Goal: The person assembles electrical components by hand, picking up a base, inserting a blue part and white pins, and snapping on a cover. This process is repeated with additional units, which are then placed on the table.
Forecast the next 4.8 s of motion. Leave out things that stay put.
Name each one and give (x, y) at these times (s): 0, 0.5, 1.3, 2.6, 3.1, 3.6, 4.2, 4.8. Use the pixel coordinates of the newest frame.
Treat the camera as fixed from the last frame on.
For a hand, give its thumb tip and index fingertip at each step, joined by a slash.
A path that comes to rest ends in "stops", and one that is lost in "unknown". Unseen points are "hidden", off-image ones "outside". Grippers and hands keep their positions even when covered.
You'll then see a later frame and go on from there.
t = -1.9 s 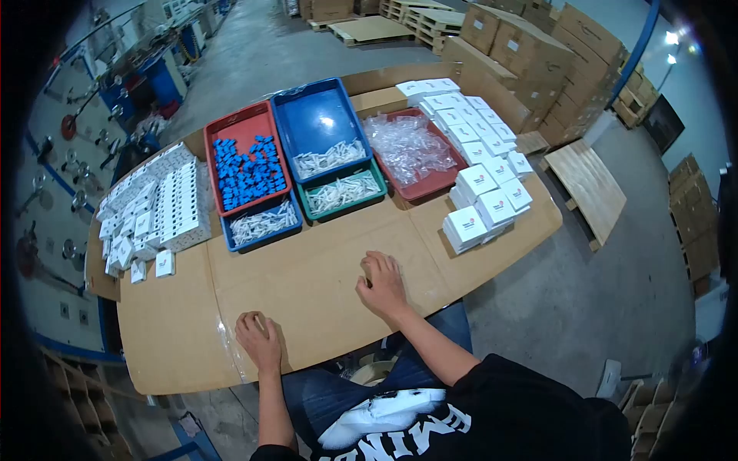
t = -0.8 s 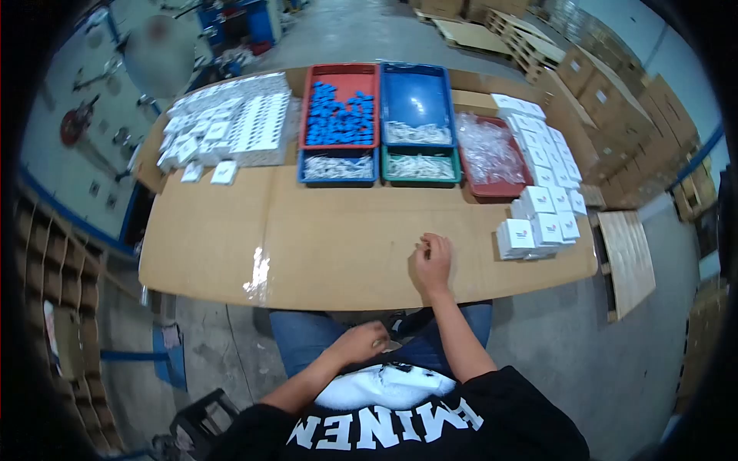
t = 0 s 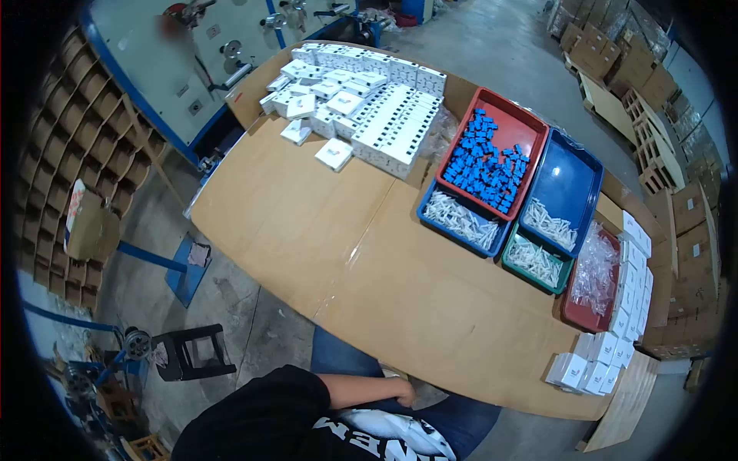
white socket base: (334, 157) (334, 157) (334, 157) (368, 253) (392, 332) (402, 338) (398, 339) (393, 331)
white socket cover with logo: (334, 153) (334, 153) (334, 153) (368, 249) (395, 334) (408, 343) (441, 331) (453, 319)
left hand: (406, 408)/(403, 406) (374, 397)/(375, 395) (398, 381)/(392, 375) (322, 340)/(316, 339) (390, 321)/(409, 333) (404, 323)/(423, 333) (391, 322)/(415, 327) (394, 345)/(408, 318)
right hand: (502, 420)/(502, 419) (501, 414)/(498, 415) (467, 429)/(464, 433) (352, 265)/(372, 247) (375, 349)/(391, 318) (395, 354)/(415, 327) (437, 336)/(442, 317) (403, 330)/(408, 326)

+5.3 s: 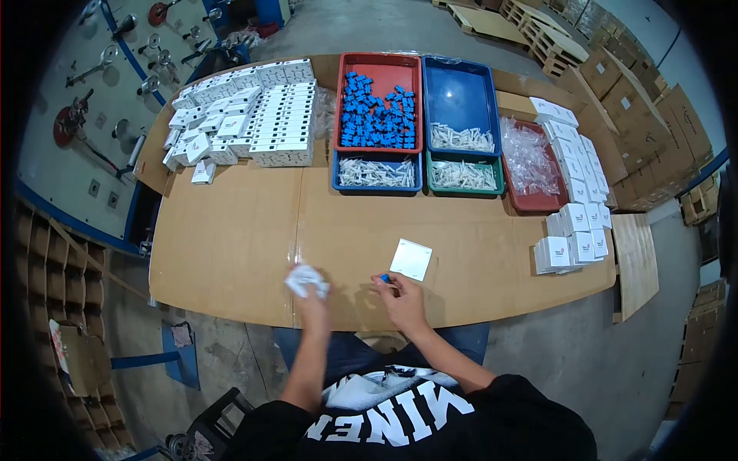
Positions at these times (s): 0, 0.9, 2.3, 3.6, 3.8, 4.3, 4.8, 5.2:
white socket base: (307, 281) (339, 298) (373, 298) (369, 294) (368, 294) (368, 298) (369, 292) (375, 302)
white socket cover with logo: (411, 259) (411, 259) (419, 259) (390, 291) (381, 295) (378, 297) (376, 293) (386, 304)
small blue connector: (385, 278) (382, 73) hidden hidden hidden hidden hidden hidden
small clear bag of screws: hidden (347, 294) (374, 253) stops
left hand: (324, 286)/(309, 267) (335, 292)/(339, 278) (351, 279)/(379, 275) (351, 277)/(372, 269) (352, 280)/(376, 275) (355, 283)/(379, 285) (380, 304)/(377, 286) (383, 313)/(383, 296)
right hand: (376, 282)/(377, 275) (349, 301)/(350, 299) (444, 247)/(421, 228) (383, 318)/(389, 263) (375, 324)/(378, 271) (372, 326)/(375, 273) (377, 314)/(379, 269) (375, 266)/(380, 277)

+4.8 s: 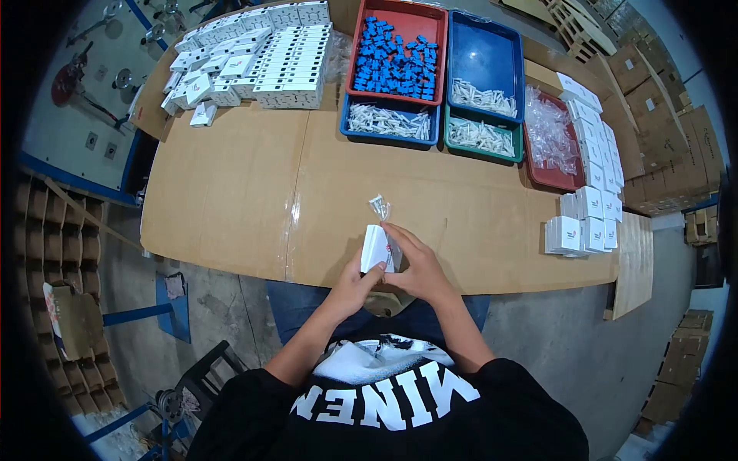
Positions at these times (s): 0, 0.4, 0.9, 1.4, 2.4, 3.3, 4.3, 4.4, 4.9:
white socket base: (370, 249) (379, 260) (380, 259) (392, 262) (374, 245) (364, 249) (383, 260) (386, 262) (401, 267)
white socket cover with logo: (379, 250) (390, 263) (393, 261) (402, 266) (379, 243) (383, 246) (389, 260) (393, 265) (407, 270)
left hand: (382, 262)/(380, 242) (384, 273)/(385, 254) (388, 270)/(389, 256) (398, 273)/(399, 258) (365, 242)/(374, 237) (352, 238)/(379, 238) (387, 267)/(387, 253) (395, 272)/(395, 255) (408, 280)/(406, 264)
right hand: (378, 274)/(385, 223) (381, 220)/(385, 233) (391, 219)/(392, 231) (406, 222)/(402, 236) (383, 255)/(390, 215) (373, 270)/(373, 233) (390, 234)/(387, 230) (400, 217)/(392, 233) (411, 224)/(407, 238)

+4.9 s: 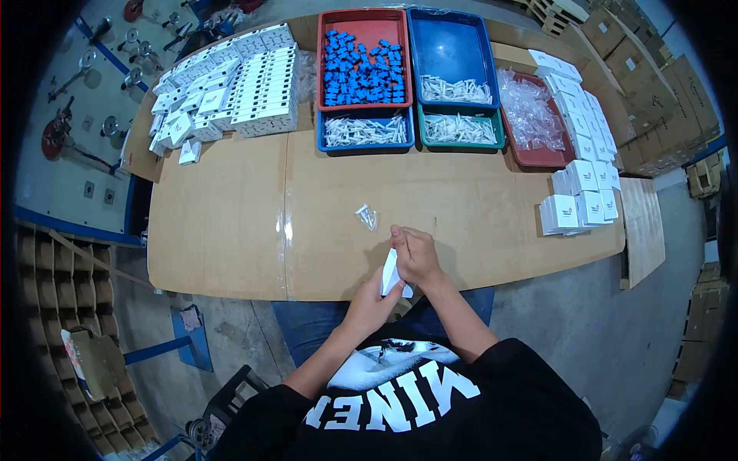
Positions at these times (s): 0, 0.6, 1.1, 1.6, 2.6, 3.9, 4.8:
white socket base: (391, 273) (356, 240) (372, 257) (379, 261) (544, 176) hidden hidden
white socket cover with logo: (395, 275) (356, 238) (373, 267) (382, 270) (544, 172) hidden hidden
left hand: (401, 285)/(397, 269) (354, 251)/(359, 237) (363, 263)/(359, 243) (370, 260)/(370, 246) (353, 265)/(350, 251) (235, 202)/(227, 196) (237, 199)/(225, 195)
right hand: (393, 230)/(394, 244) (381, 247)/(380, 233) (386, 266)/(381, 248) (391, 263)/(388, 248) (536, 185)/(554, 176) (334, 126)/(341, 101) (209, 90)/(207, 65)

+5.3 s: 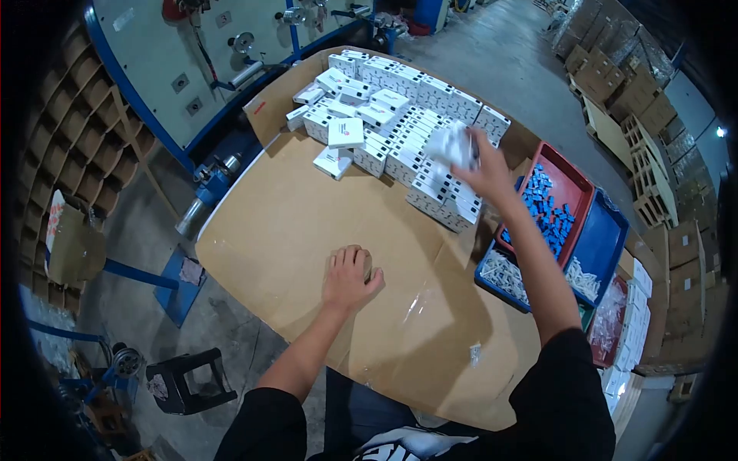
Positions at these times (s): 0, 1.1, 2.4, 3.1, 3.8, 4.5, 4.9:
stack of white sockets: (452, 146) (440, 320) stops
white socket with logo: (346, 133) (341, 131) (452, 310) stops
stack of white sockets: (376, 114) (376, 114) (431, 119) (395, 316) stops
stack of white sockets: hidden hidden (355, 96) (355, 96) (347, 89) (364, 84) (404, 229)
right hand: (452, 171)/(465, 135) (329, 150)/(331, 128) (429, 139)/(442, 102) (388, 354)/(391, 330) (335, 122)/(336, 74) (364, 94)/(365, 68) (414, 241)/(403, 207)

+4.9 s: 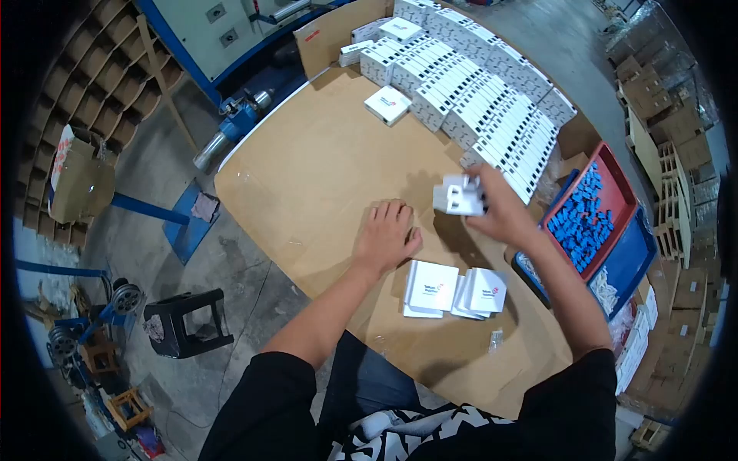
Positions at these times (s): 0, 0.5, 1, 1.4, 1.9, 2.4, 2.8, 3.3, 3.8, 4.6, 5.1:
stack of white sockets: (459, 196) (465, 232) stops
white socket with logo: (400, 29) (400, 29) (400, 29) (400, 29) (400, 29) (395, 25) (425, 21) (406, 155) (406, 175) (492, 392) (460, 405)
right hand: (473, 212)/(468, 172) (472, 269)/(475, 237) (407, 156)/(413, 138) (383, 114)/(387, 97) (397, 77)/(403, 59) (396, 41)/(402, 28) (419, 29)/(423, 24) (423, 169)/(426, 160) (404, 194)/(410, 158) (501, 396)/(505, 355) (485, 374)/(499, 353)

